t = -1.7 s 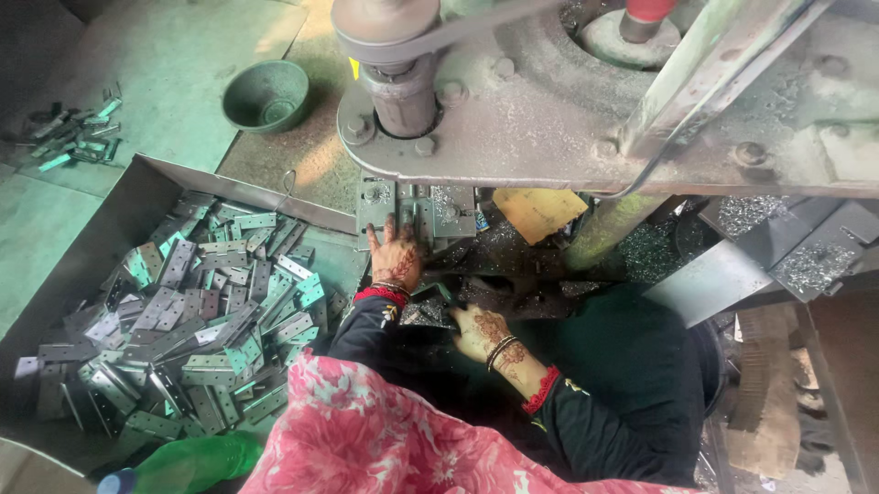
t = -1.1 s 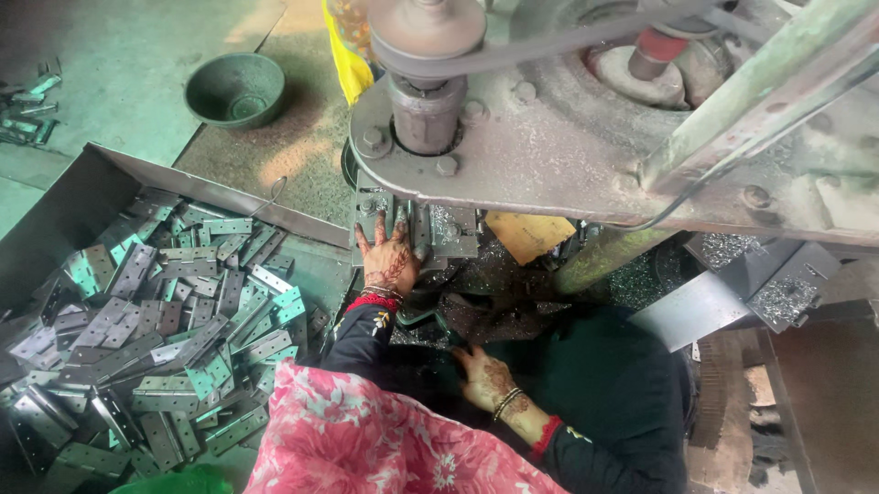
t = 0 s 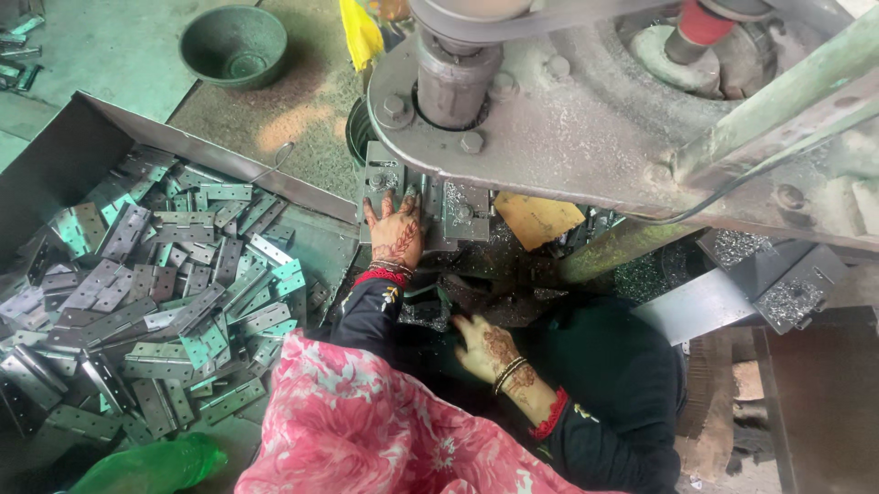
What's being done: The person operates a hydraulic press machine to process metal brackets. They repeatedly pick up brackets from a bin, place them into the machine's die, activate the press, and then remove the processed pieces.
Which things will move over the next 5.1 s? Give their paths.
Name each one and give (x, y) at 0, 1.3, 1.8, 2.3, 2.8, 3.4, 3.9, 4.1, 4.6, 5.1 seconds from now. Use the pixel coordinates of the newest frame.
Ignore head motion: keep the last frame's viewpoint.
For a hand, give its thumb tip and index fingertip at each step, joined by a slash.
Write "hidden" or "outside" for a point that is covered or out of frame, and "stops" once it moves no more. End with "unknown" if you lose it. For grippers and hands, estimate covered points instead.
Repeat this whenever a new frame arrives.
steel hinge: (422, 202) (420, 199) (421, 200) (423, 199) (422, 199) (418, 217) (433, 236) (443, 223) (423, 214) (423, 211)
left hand: (417, 222)/(418, 195) (419, 212)/(419, 178) (420, 214)/(417, 182) (422, 212)/(418, 180) (421, 214)/(417, 182) (411, 258)/(418, 225) (396, 238)/(393, 228) (404, 228)/(412, 211) (428, 255)/(418, 223) (421, 251)/(417, 222)
right hand: (458, 349)/(456, 318) (459, 364)/(453, 329) (457, 365)/(453, 329) (457, 357)/(454, 326) (458, 364)/(451, 331) (456, 349)/(451, 317) (457, 274)/(469, 239) (468, 236)/(473, 231) (447, 266)/(441, 245) (461, 358)/(453, 318)

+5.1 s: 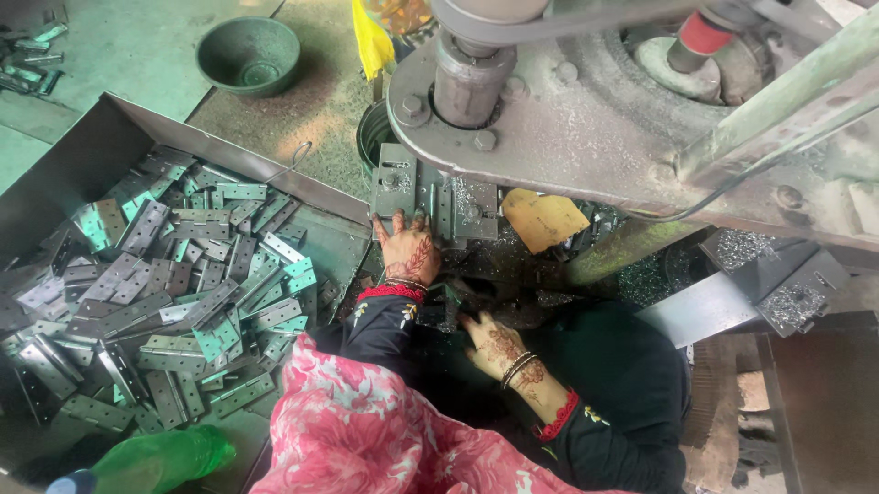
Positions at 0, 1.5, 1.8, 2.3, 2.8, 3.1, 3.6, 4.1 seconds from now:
steel hinge: (433, 209) (432, 190) (435, 181) (430, 181) (423, 171) stops
bent metal machine lever with dark grip: (456, 299) (454, 308) (461, 306) (459, 317) (446, 296) stops
left hand: (430, 248)/(426, 219) (424, 204)/(428, 183) (429, 217)/(431, 192) (430, 213)/(428, 186) (317, 287)/(302, 263) (283, 365)/(269, 346) (303, 337)/(277, 318) (290, 317)/(275, 292)
right hand: (468, 352)/(460, 314) (464, 350)/(460, 317) (469, 352)/(465, 319) (464, 367)/(456, 330) (462, 328)/(458, 301) stops

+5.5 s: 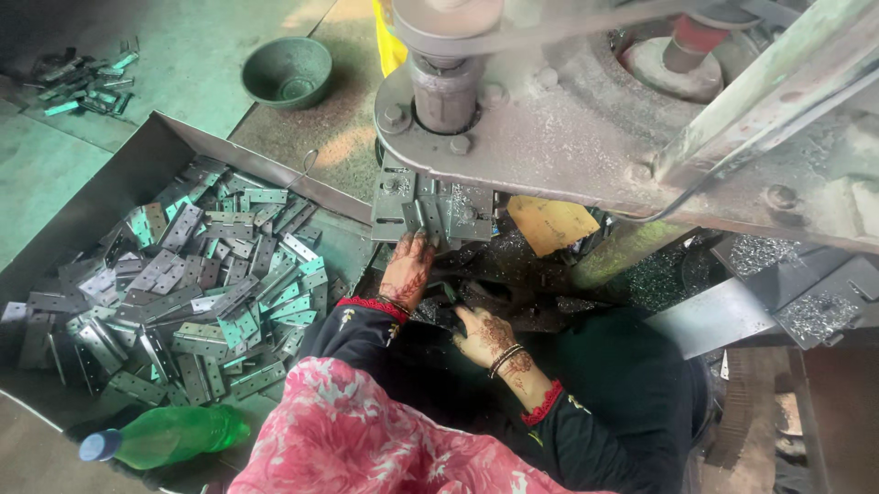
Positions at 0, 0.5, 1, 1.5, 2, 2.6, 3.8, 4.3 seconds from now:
steel hinge: (423, 221) (431, 206) (433, 199) (434, 196) (436, 197) (435, 195) (438, 230) (441, 217)
left hand: (426, 259)/(432, 240) (425, 244)/(437, 223) (426, 231)/(431, 212) (422, 220)/(429, 198) (428, 225)/(434, 200) (432, 221)/(431, 197) (413, 230)/(413, 224) (433, 241)/(431, 217)
right hand: (454, 337)/(457, 310) (459, 345)/(461, 315) (464, 346)/(463, 315) (465, 348)/(466, 318) (464, 349)/(462, 317) (460, 345)/(460, 316) (469, 256)/(479, 226) (452, 254)/(446, 236)

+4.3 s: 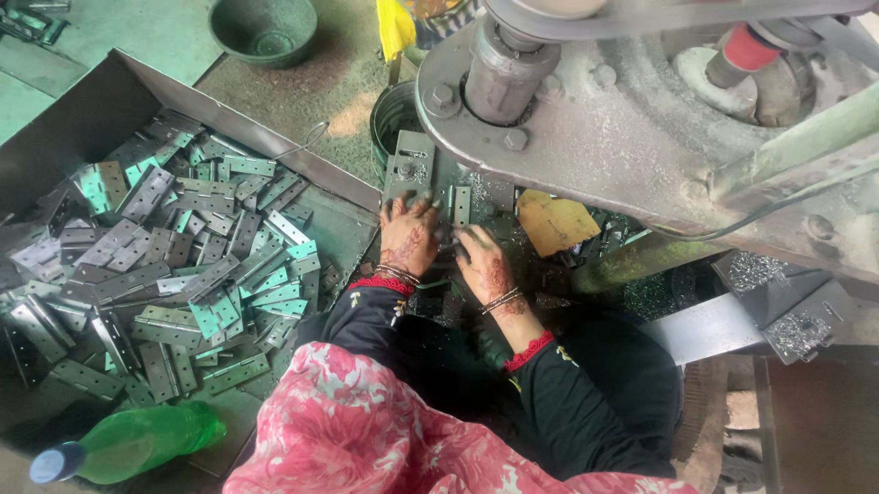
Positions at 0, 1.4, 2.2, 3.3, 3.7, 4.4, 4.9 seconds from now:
steel hinge: (452, 210) (444, 192) (443, 176) (442, 148) stops
bent metal machine lever with dark grip: (455, 292) (459, 309) (457, 312) (446, 288) stops
left hand: (438, 234)/(437, 207) (429, 229)/(433, 206) (430, 196)/(436, 175) (369, 226)/(359, 204) (285, 328)/(271, 304) (297, 323)/(261, 296) (274, 315)/(240, 307)
right hand: (460, 251)/(457, 231) (461, 356)/(470, 310) (458, 355)/(468, 309) (459, 323)/(463, 284) stops

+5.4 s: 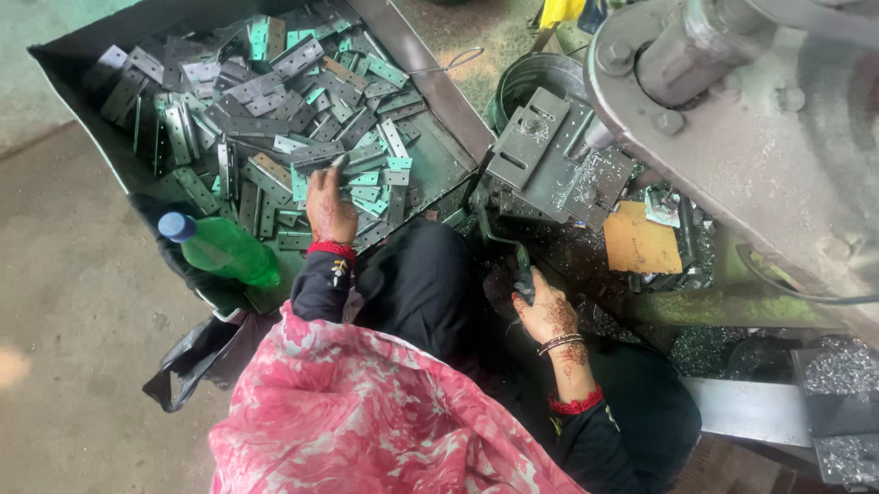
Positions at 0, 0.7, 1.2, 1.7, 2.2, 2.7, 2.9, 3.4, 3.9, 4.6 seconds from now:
steel hinge: (334, 176) (549, 172) (543, 173) (541, 172) (548, 168) (549, 166) (548, 162) (546, 158) (547, 160) (539, 173)
bent metal machine lever with dark grip: (522, 259) (517, 267) (513, 281) (510, 270) (510, 269) (512, 263) (506, 284) (502, 287) (507, 273) (511, 266)
left hand: (337, 198)/(340, 161) (516, 213)/(540, 186) (516, 197)/(529, 176) (519, 204)/(517, 193) (531, 187)/(540, 168) (524, 187)/(540, 163) (525, 188)/(538, 164) (529, 168)/(541, 153) (534, 172)/(549, 152) (521, 208)/(518, 194)
right hand: (514, 297)/(535, 266) (507, 303)/(528, 271) (499, 317)/(527, 284) (501, 314)/(526, 276) (500, 315)/(524, 280) (504, 309)/(526, 276) (490, 325)/(518, 290) (488, 327)/(514, 292) (497, 319)/(521, 282) (502, 302)/(524, 272)

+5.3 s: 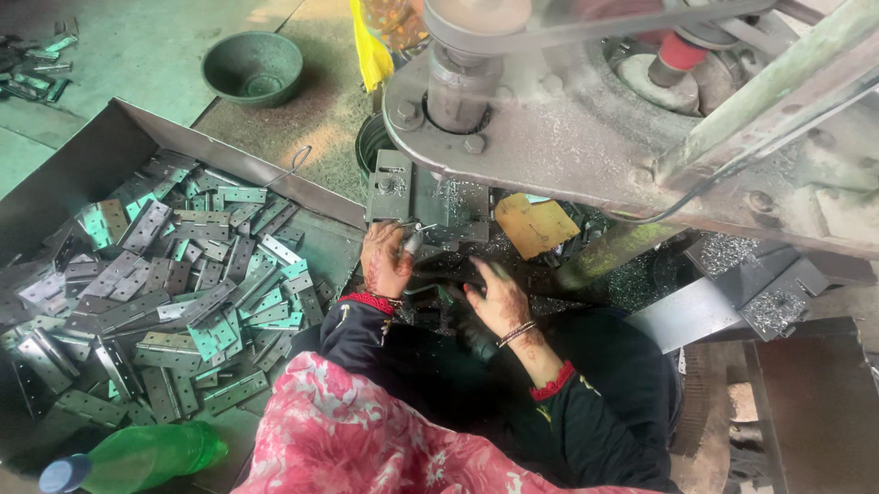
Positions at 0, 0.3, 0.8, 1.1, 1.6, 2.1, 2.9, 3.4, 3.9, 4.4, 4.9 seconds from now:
steel hinge: (423, 236) (453, 228) (430, 217) (435, 204) (429, 199) (430, 196) (431, 181) (432, 185) (432, 180) (419, 174) (419, 174)
bent metal machine lever with dark grip: (446, 296) (446, 296) (446, 296) (454, 311) (448, 309) (449, 311) (452, 306) (452, 307) (456, 313) (443, 301) (438, 299)
left hand: (413, 240)/(410, 228) (418, 230)/(423, 214) (424, 254)/(426, 221) (426, 238)/(424, 207) (424, 230)/(425, 202) (423, 225)/(425, 201) (422, 213)/(426, 192) (423, 209)/(428, 187) (424, 206)/(429, 185) (354, 255)/(346, 226) (296, 359)/(282, 343)
right hand: (466, 290)/(473, 258) (475, 243)/(481, 235) (448, 274)/(450, 245) (459, 359)/(462, 312) (460, 354)/(455, 316) (462, 357)/(453, 321) (460, 352)/(456, 318) (460, 354)/(456, 323) (461, 359)/(457, 325) (461, 338)/(455, 310) (449, 335)/(443, 309)

